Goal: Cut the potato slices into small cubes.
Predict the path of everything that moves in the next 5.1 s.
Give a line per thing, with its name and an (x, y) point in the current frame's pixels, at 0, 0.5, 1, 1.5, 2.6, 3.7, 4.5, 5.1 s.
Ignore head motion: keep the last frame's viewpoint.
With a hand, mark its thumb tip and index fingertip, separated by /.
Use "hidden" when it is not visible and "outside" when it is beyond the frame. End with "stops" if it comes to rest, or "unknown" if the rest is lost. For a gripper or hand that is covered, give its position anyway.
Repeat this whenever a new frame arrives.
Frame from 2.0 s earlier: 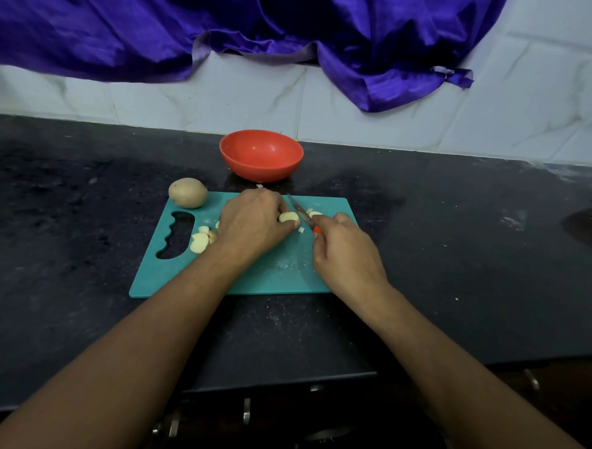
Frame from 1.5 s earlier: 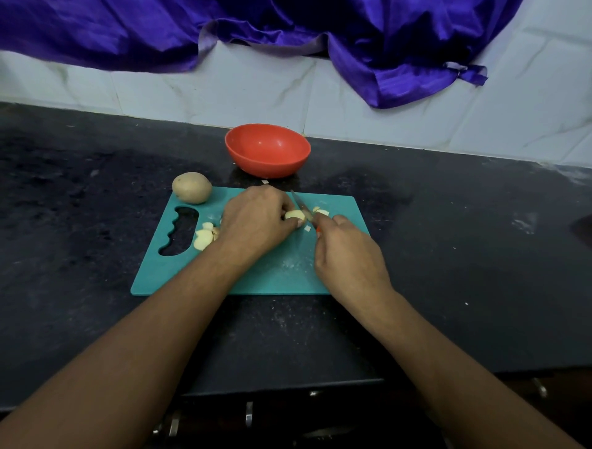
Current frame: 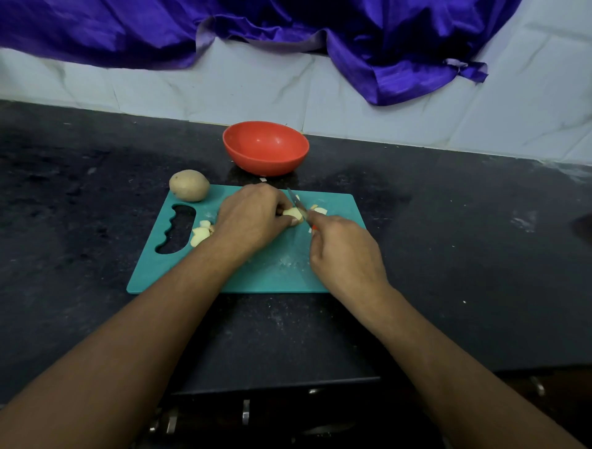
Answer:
small knife with orange handle: (307, 218) (305, 219) (307, 221) (301, 213) (296, 214) (295, 218) (295, 222) (304, 228)
left hand: (297, 215)/(291, 207) (297, 214)/(293, 206) (297, 216)/(291, 210) (297, 218)/(287, 211) (291, 216)/(290, 208) (288, 217)/(288, 214) stops
right hand: (319, 227)/(305, 207) (318, 237)/(308, 202) (317, 229)/(303, 210) (314, 231)/(307, 200) (307, 232)/(301, 203) (305, 233)/(299, 205) (303, 229)/(290, 207) (313, 233)/(301, 218)

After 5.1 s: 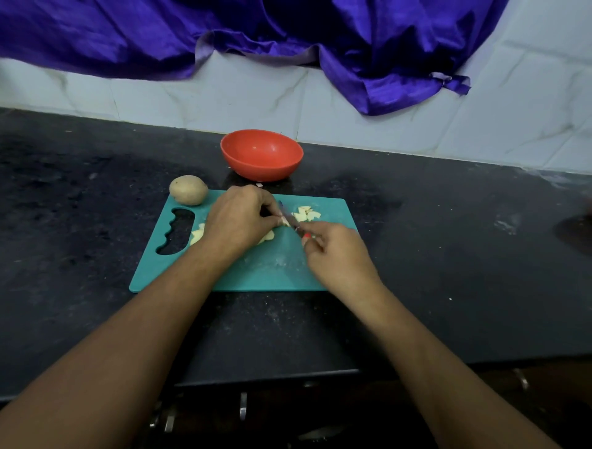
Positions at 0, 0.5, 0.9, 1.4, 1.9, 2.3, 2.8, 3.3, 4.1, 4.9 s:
small knife with orange handle: (299, 230) (332, 216) (317, 219) (309, 218) (322, 221) (306, 220) (308, 218) (311, 216) (308, 215) (311, 219)
thick potato slice: (286, 221) (290, 221) (289, 221) (293, 221) (290, 222) (290, 222) (290, 221) (293, 219) (296, 219) (302, 219)
left hand: (281, 219)/(280, 219) (281, 221)/(283, 211) (283, 223)/(284, 213) (289, 226)/(285, 220) (271, 209)/(275, 200) (278, 210)/(284, 209) (277, 215)/(286, 203) (295, 226)/(290, 208) (301, 220)/(297, 203) (304, 211)/(299, 209)
right hand: (307, 235)/(295, 220) (339, 220)/(330, 205) (326, 219)/(314, 204) (318, 219)/(301, 206) (333, 226)/(324, 211) (319, 228)/(307, 211) (322, 221)/(308, 208) stops

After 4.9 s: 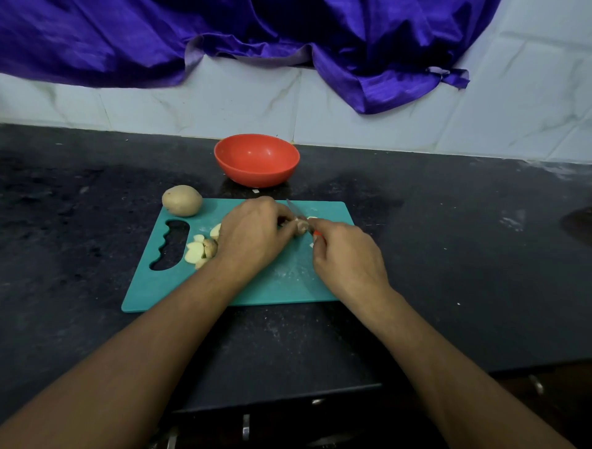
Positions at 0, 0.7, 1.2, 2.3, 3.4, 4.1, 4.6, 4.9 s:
left hand: (302, 218)/(296, 216) (295, 222)/(292, 220) (297, 224)/(294, 217) (293, 227)/(289, 219) (285, 227)/(287, 222) (278, 221)/(281, 216) (283, 224)/(282, 214) (283, 222)/(280, 215)

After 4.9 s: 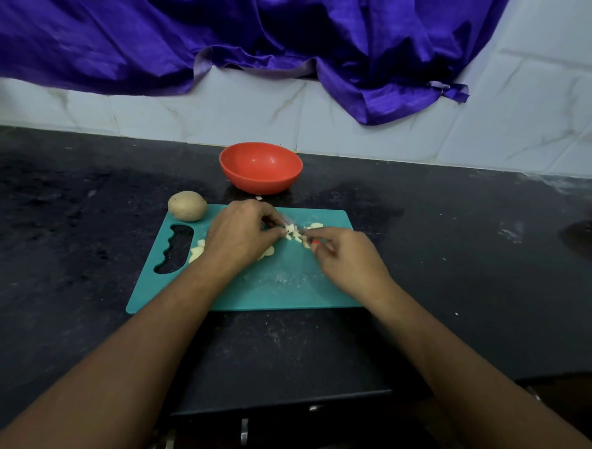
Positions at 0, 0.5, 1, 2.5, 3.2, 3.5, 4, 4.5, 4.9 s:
small knife with orange handle: (305, 236) (296, 239) (323, 229) (331, 222) (336, 221) (339, 221) (344, 220) (338, 219) (319, 231)
thick potato slice: (294, 234) (303, 234) (316, 226) hidden hidden hidden hidden hidden hidden
left hand: (286, 229)/(283, 222) (267, 213)/(272, 211) (270, 216)/(275, 215) (291, 228)/(287, 226) (311, 203)/(311, 206) (329, 203)/(318, 215) (312, 220)/(314, 219) (283, 209)/(286, 205) (274, 251)/(267, 240)
right hand: (317, 241)/(306, 224) (311, 260)/(295, 235) (335, 235)/(322, 220) (341, 232)/(331, 214) (345, 228)/(338, 212) (346, 226)/(341, 211) (350, 225)/(345, 210) (346, 225)/(340, 213) (328, 239)/(317, 220)

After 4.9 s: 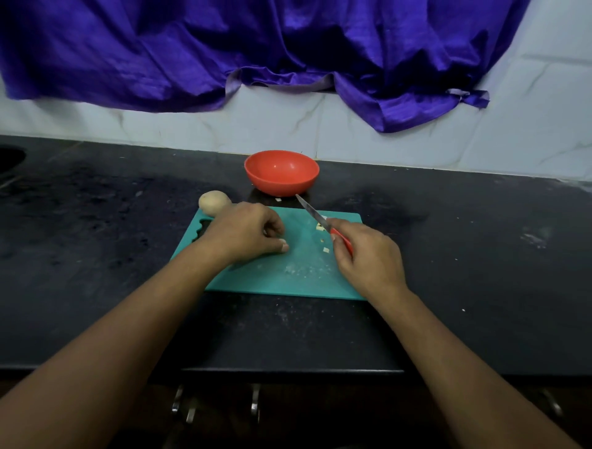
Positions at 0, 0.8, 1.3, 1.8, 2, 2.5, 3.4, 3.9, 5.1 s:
small knife with orange handle: (328, 227) (334, 221) (337, 220) (336, 219) (336, 218) (332, 231) (322, 224) (324, 235) (313, 230)
small round potato slice: (284, 246) (301, 236) (302, 240) (303, 235) (302, 235) (300, 230) stops
left hand: (287, 244)/(282, 234) (304, 236)/(300, 232) (307, 234)/(302, 230) (305, 228)/(300, 227) (304, 228)/(298, 227) (296, 222)/(295, 221) (301, 222)/(291, 224) (299, 222)/(293, 222) (294, 223)/(288, 225)
right hand: (337, 234)/(328, 217) (341, 225)/(333, 213) (343, 225)/(336, 212) (342, 225)/(335, 210) (343, 222)/(336, 209) (337, 229)/(327, 217) (332, 222)/(319, 221) (335, 235)/(323, 232) (323, 226)/(312, 227)

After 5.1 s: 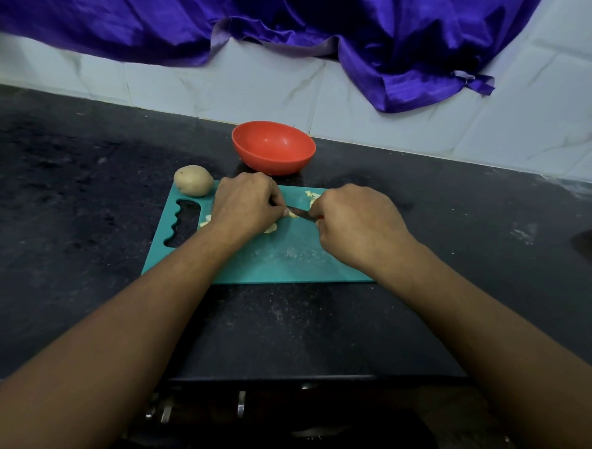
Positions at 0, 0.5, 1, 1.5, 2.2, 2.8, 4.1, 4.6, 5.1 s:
small knife with orange handle: (313, 218) (332, 224) (328, 219) (340, 208) (324, 215) (320, 218) (311, 215) (332, 233) (322, 228)
left hand: (289, 207)/(282, 209) (288, 206)/(282, 207) (287, 212)/(290, 201) (295, 213)/(294, 207) (299, 206)/(294, 203) (298, 208)/(292, 208) (293, 208)/(289, 209) (295, 206)/(290, 207) (276, 196)/(278, 196)
right hand: (325, 214)/(311, 213) (344, 220)/(327, 216) (335, 219)/(321, 207) (346, 208)/(332, 200) (333, 213)/(316, 204) (332, 218)/(322, 214) (322, 216)/(312, 208) (343, 236)/(330, 229) (330, 230)/(316, 212)

